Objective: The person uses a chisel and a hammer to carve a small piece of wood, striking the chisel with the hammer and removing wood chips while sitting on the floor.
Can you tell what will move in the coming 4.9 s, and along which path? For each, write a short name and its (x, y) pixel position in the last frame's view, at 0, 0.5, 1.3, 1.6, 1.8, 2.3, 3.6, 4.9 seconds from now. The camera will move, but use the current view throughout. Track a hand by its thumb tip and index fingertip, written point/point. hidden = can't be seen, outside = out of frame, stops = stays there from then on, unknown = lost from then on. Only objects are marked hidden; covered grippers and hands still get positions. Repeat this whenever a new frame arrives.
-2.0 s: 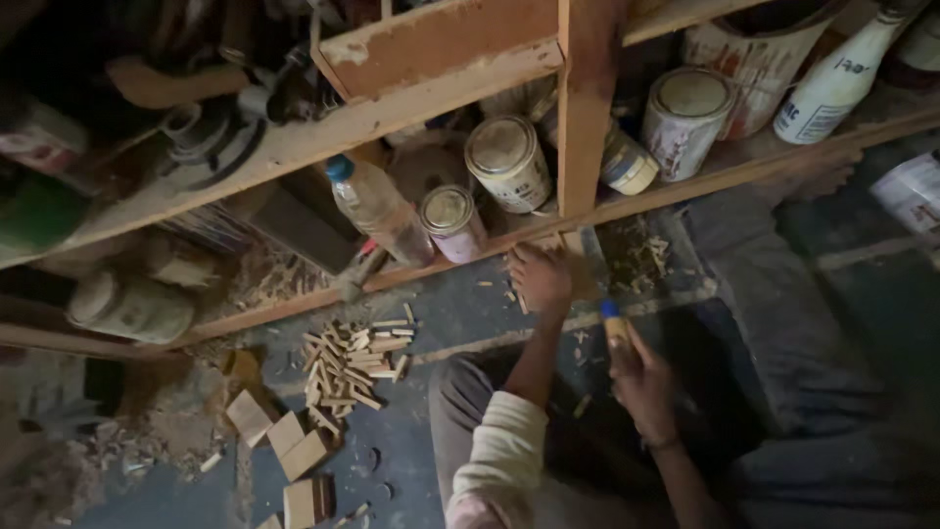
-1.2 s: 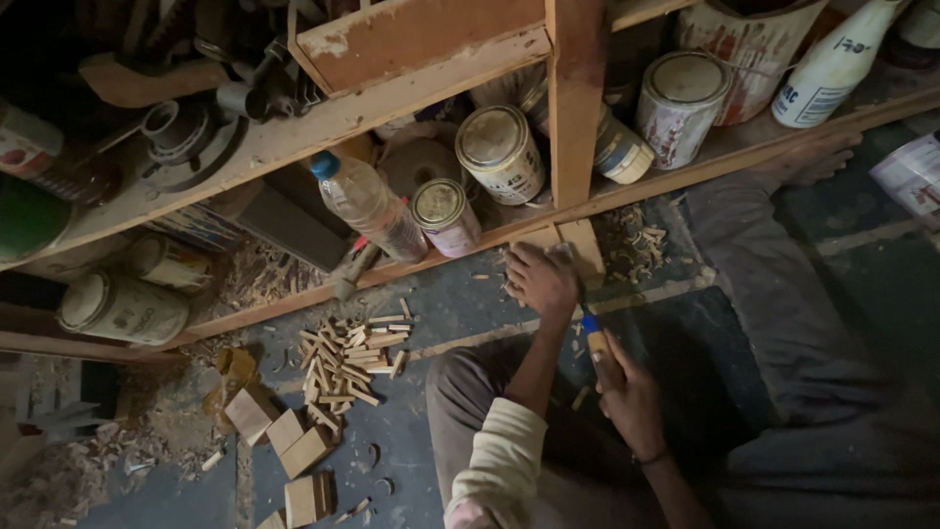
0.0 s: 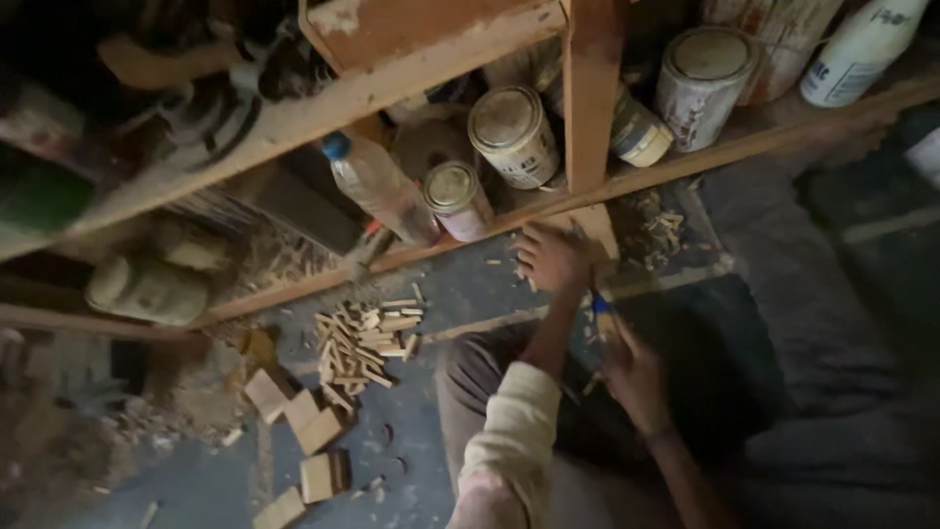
chisel with wooden handle and blue collar: (599, 304) (647, 286) (626, 304) (620, 304) (620, 304) (615, 307) (601, 303) (603, 297)
small wooden peg: hidden hidden (574, 220) (578, 223) (578, 223) (568, 213) hidden (545, 258)
left hand: (566, 225)/(524, 226) (554, 238)/(526, 225) (564, 225)/(555, 232) (568, 228)/(557, 233) (572, 230)/(556, 234) (562, 219)/(549, 215) (568, 245)/(541, 244) (563, 254)/(562, 248)
right hand: (603, 340)/(611, 314) (647, 321)/(651, 304) (630, 337)/(635, 314) (625, 339)/(634, 314) (624, 339)/(634, 314) (626, 340)/(631, 318) (610, 333)/(613, 318) (614, 336)/(619, 312)

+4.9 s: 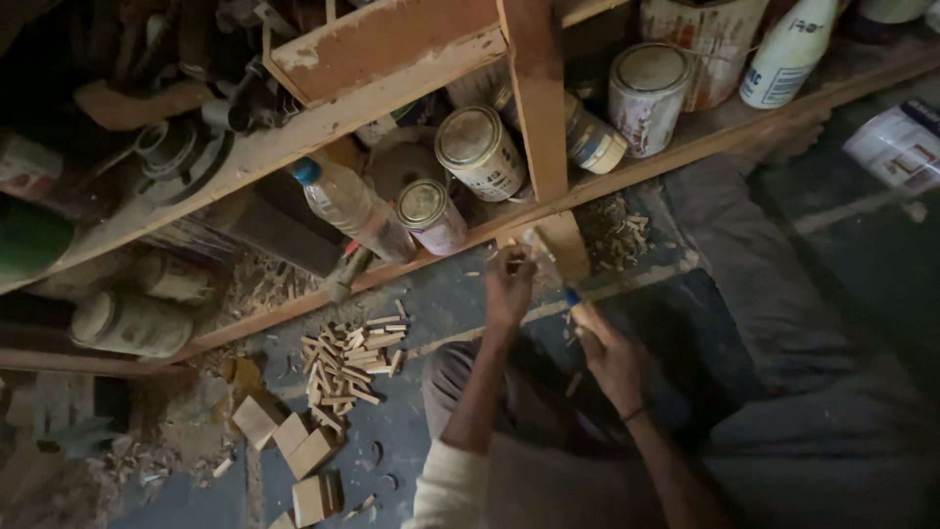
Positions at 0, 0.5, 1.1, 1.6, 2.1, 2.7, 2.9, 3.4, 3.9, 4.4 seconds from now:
chisel with wooden handle and blue collar: (571, 297) (591, 301) (578, 296) (588, 306) (584, 303) hidden hidden hidden (576, 315) (587, 318)
small wooden peg: (515, 264) (573, 297) (747, 407) hidden hidden hidden hidden hidden hidden hidden
small wooden peg: hidden hidden hidden hidden hidden hidden hidden hidden (356, 355) (438, 333)
left hand: (533, 260)/(531, 254) (573, 311)/(575, 302) (726, 416)/(745, 406) outside (390, 346)/(383, 331) (360, 384)/(344, 371) (359, 388)/(347, 375) (374, 348)/(364, 336) (367, 355)/(358, 347) (439, 341)/(441, 332)
right hand: (584, 334)/(587, 310) (596, 341)/(608, 317) (597, 340)/(605, 320) (589, 340)/(604, 316) (600, 344)/(598, 326) unknown

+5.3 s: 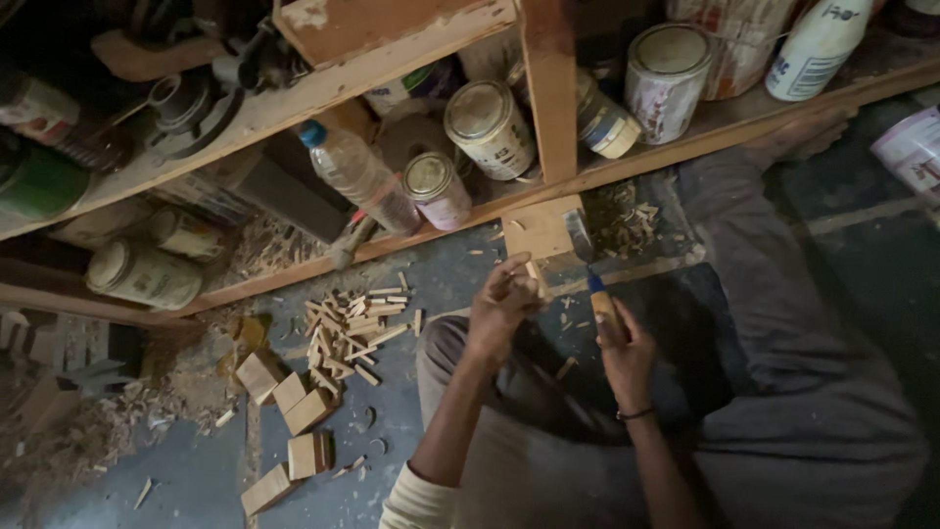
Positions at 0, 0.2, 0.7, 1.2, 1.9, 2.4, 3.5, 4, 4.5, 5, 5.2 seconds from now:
small wooden peg: (533, 273) (540, 277) (542, 235) (546, 203) (554, 197) (551, 196) (549, 206) stops
left hand: (531, 284)/(528, 261) (537, 288)/(538, 270) (545, 244)/(540, 244) (539, 210)/(534, 215) (549, 201)/(535, 202) (549, 201)/(538, 201) (613, 267)/(597, 289) (601, 277)/(607, 276) (602, 253)/(604, 255) (596, 254)/(587, 268) (568, 254)/(569, 256)
right hand: (599, 316)/(609, 300) (599, 317)/(609, 301) (597, 310)/(607, 296) (603, 306)/(610, 293) (595, 318)/(599, 301) (594, 319)/(600, 302) (586, 318)/(593, 303) (580, 314)/(590, 300) (581, 303)/(586, 292) (582, 305)/(585, 296) (605, 301)/(605, 285)

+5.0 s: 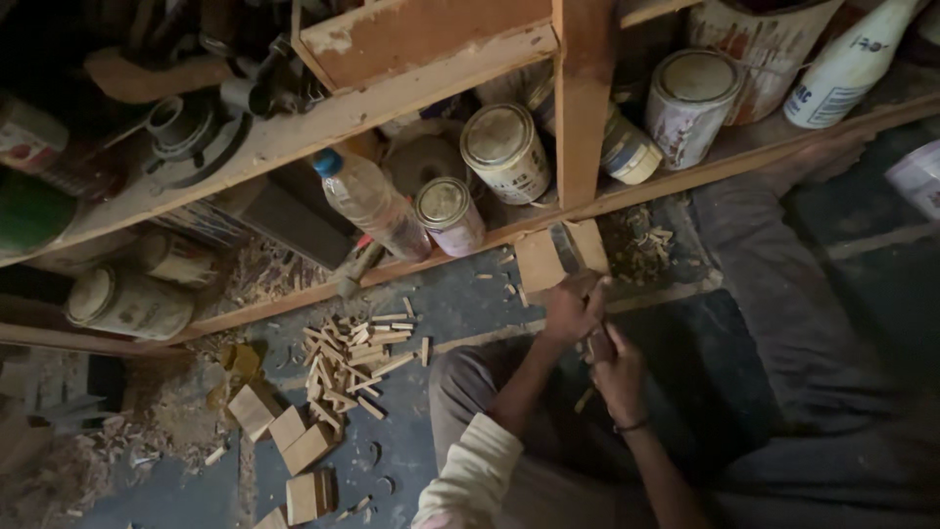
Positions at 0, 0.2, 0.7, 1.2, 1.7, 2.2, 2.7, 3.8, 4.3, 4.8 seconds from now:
chisel with wooden handle and blue collar: (590, 306) (607, 292) (625, 304) (628, 301) (599, 314) (582, 315) (581, 314) (618, 314) (601, 319) (573, 318)
left hand: (608, 281)/(598, 295) (581, 283)/(582, 284) (561, 236)/(550, 235) (549, 240)/(541, 244) (548, 222)/(536, 222) (548, 229)/(539, 224) (541, 250)/(515, 249) (548, 236)/(541, 240) (544, 227)/(530, 235) (541, 232)/(533, 233)
right hand: (592, 333)/(594, 321) (617, 330)/(616, 312) (627, 343)/(648, 326) (631, 343)/(649, 318) (613, 349)/(615, 329) (591, 349)/(593, 332) (588, 342)/(589, 327) (628, 352)/(632, 332) (615, 353)/(616, 333) (589, 351)/(586, 334)

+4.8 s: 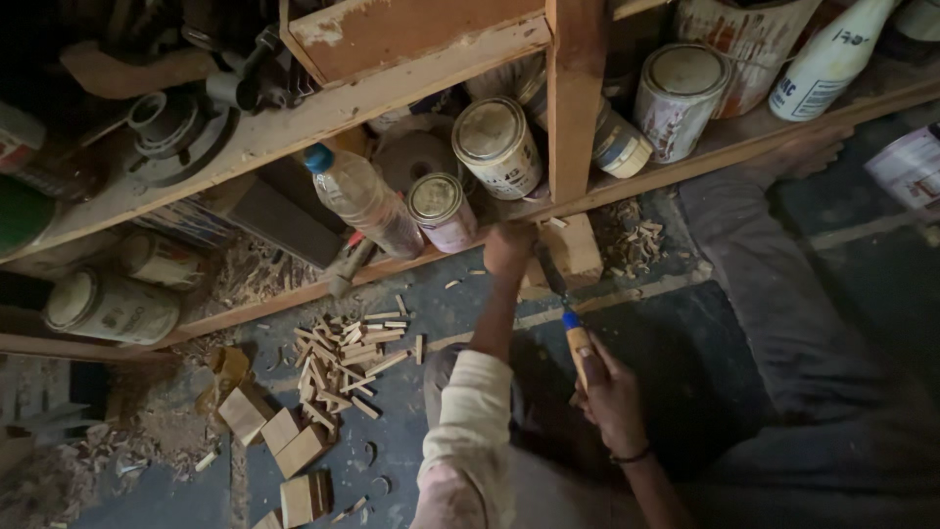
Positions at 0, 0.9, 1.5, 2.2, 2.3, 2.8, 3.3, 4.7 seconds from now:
chisel with wooden handle and blue collar: (570, 319) (618, 293) (579, 307) (607, 302) (599, 307) (591, 292) (583, 323) (586, 323)
small wooden peg: (538, 228) hidden hidden (566, 268) (574, 274) (624, 316) outside hidden
left hand: (535, 232)/(527, 233) (530, 253)/(510, 255) (525, 240)/(514, 246) (568, 270)/(566, 263) (574, 277)/(571, 264) (618, 323)/(622, 315) outside (394, 373)/(387, 360)
right hand: (587, 352)/(583, 335) (627, 337)/(624, 320) (587, 345)/(599, 319) (618, 342)/(632, 323) (611, 343)/(625, 325) (596, 336)/(599, 322) (591, 354)/(596, 331) (601, 354)/(600, 339)

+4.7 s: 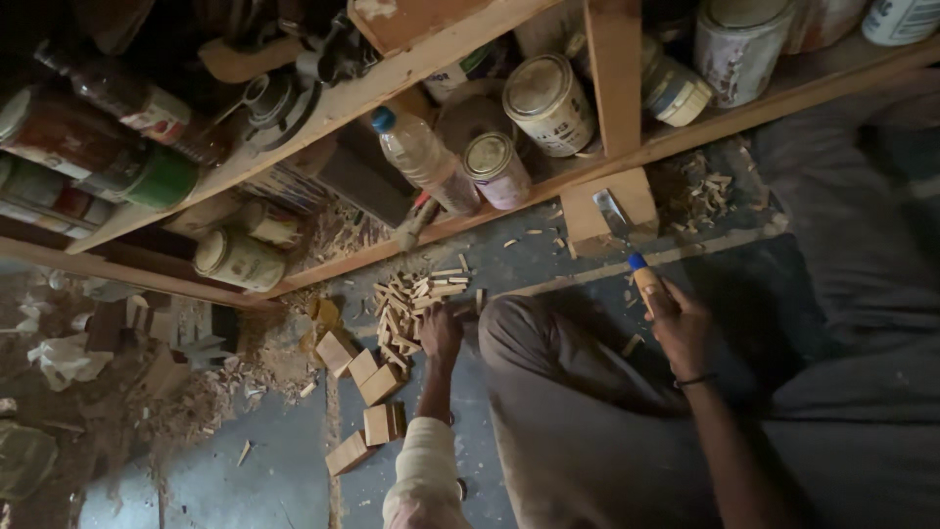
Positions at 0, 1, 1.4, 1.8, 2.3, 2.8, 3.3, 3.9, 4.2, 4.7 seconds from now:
chisel with wooden handle and blue collar: (636, 262) (641, 257) (650, 249) (651, 249) (651, 248) (649, 247) (650, 249) (648, 247) (648, 247) (679, 233)
small wooden peg: hidden (556, 226) (586, 203) (596, 209) (598, 208) (597, 214) (595, 206) (602, 196) (599, 188) hidden
left hand: (455, 316)/(450, 305) (549, 236)/(559, 227) (578, 216)/(585, 216) (579, 210)/(584, 204) (592, 220)/(593, 215) (587, 220)/(580, 222) (591, 212)/(586, 218) (595, 208)/(592, 222) (591, 200)/(588, 210) (649, 302)/(648, 314)
right hand: (650, 289)/(651, 278) (656, 286)/(653, 283) (662, 279)/(657, 276) (665, 277)/(662, 270) (662, 277)/(660, 271) (659, 275)/(655, 277) (661, 279)/(660, 273) (661, 276)/(659, 273) (661, 278)/(659, 272) (689, 272)/(698, 255)

